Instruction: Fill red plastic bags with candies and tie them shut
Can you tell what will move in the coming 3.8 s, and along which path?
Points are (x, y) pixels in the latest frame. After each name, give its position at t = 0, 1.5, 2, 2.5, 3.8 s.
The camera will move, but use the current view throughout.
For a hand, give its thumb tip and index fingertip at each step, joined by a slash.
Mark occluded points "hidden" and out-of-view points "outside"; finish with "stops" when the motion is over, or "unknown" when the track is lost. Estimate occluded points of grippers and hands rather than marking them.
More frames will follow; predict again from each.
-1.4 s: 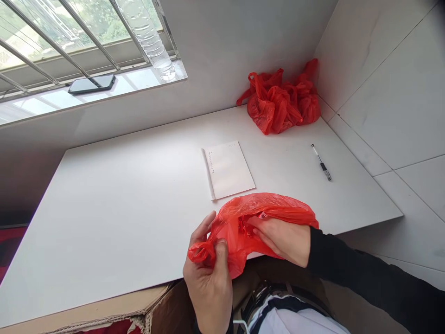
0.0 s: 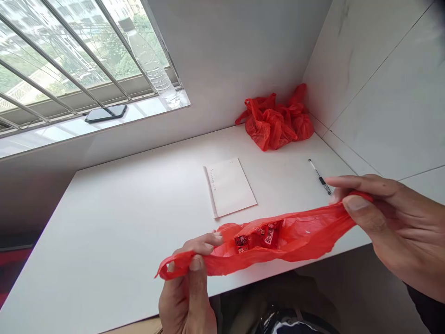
red plastic bag of candies: (263, 241) (266, 241) (267, 246) (259, 253) (259, 249)
left hand: (196, 257)/(210, 256) (199, 253)/(204, 252) (223, 249)/(217, 247) (229, 248)/(230, 244) (224, 245)/(226, 241)
right hand: (348, 199)/(331, 187) (340, 206)/(323, 192) (340, 210)/(326, 190) (279, 245)/(266, 240) (255, 245)/(247, 245)

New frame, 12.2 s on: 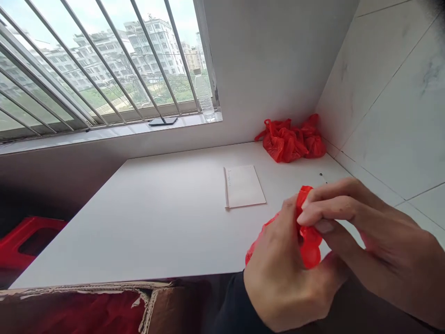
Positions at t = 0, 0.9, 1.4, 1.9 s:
red plastic bag of candies: (296, 234) (288, 241) (270, 270) (268, 249)
left hand: (342, 252)/(331, 228) (259, 229)/(284, 217) (271, 260)/(265, 231) (234, 256)/(235, 245)
right hand: (322, 221)/(303, 219) (279, 208)/(266, 201) unknown

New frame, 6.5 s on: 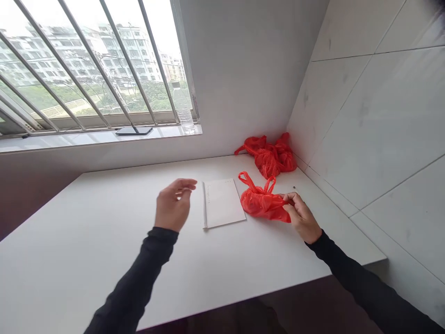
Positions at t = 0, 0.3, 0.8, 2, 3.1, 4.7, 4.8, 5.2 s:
red plastic bag of candies: (264, 203) (280, 230) (273, 259) (280, 250) (261, 250) (269, 266) (270, 268) (274, 265)
left hand: (212, 188)/(210, 186) (258, 224)/(263, 224) (257, 244)/(256, 242) (245, 246)/(244, 243) (241, 253)/(245, 270) (251, 265)/(244, 245) (252, 265)/(243, 244) (261, 266)/(245, 241)
right hand: (285, 204)/(284, 204) (308, 229)/(309, 230) (281, 241)/(278, 237) (322, 272)/(323, 260) (258, 237)/(260, 240) unknown

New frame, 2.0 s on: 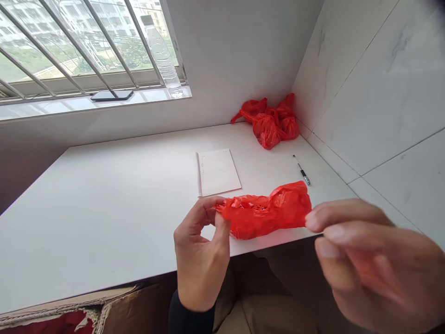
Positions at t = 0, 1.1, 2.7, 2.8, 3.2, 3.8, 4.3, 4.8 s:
red plastic bag of candies: (264, 213) (248, 215) (251, 229) (255, 230) (259, 228) (258, 220) (272, 231) (254, 247)
left hand: (227, 211)/(227, 208) (222, 217)/(228, 233) (232, 229)/(226, 210) (232, 229)/(226, 209) (242, 229)/(228, 206) (242, 238)/(219, 204) (213, 207)/(211, 185) (244, 200)/(256, 219)
right hand: (307, 233)/(309, 221) (247, 203)/(249, 206) unknown

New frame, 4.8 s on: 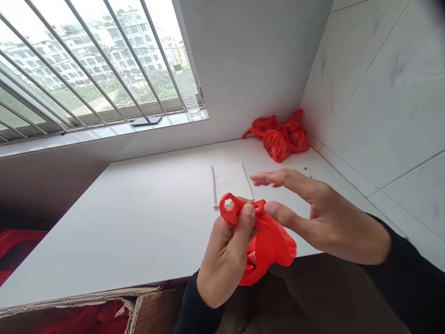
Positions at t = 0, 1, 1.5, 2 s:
red plastic bag of candies: (264, 243) (262, 252) (246, 249) (237, 247)
left hand: (256, 206)/(267, 222) (249, 232)/(254, 208) unknown

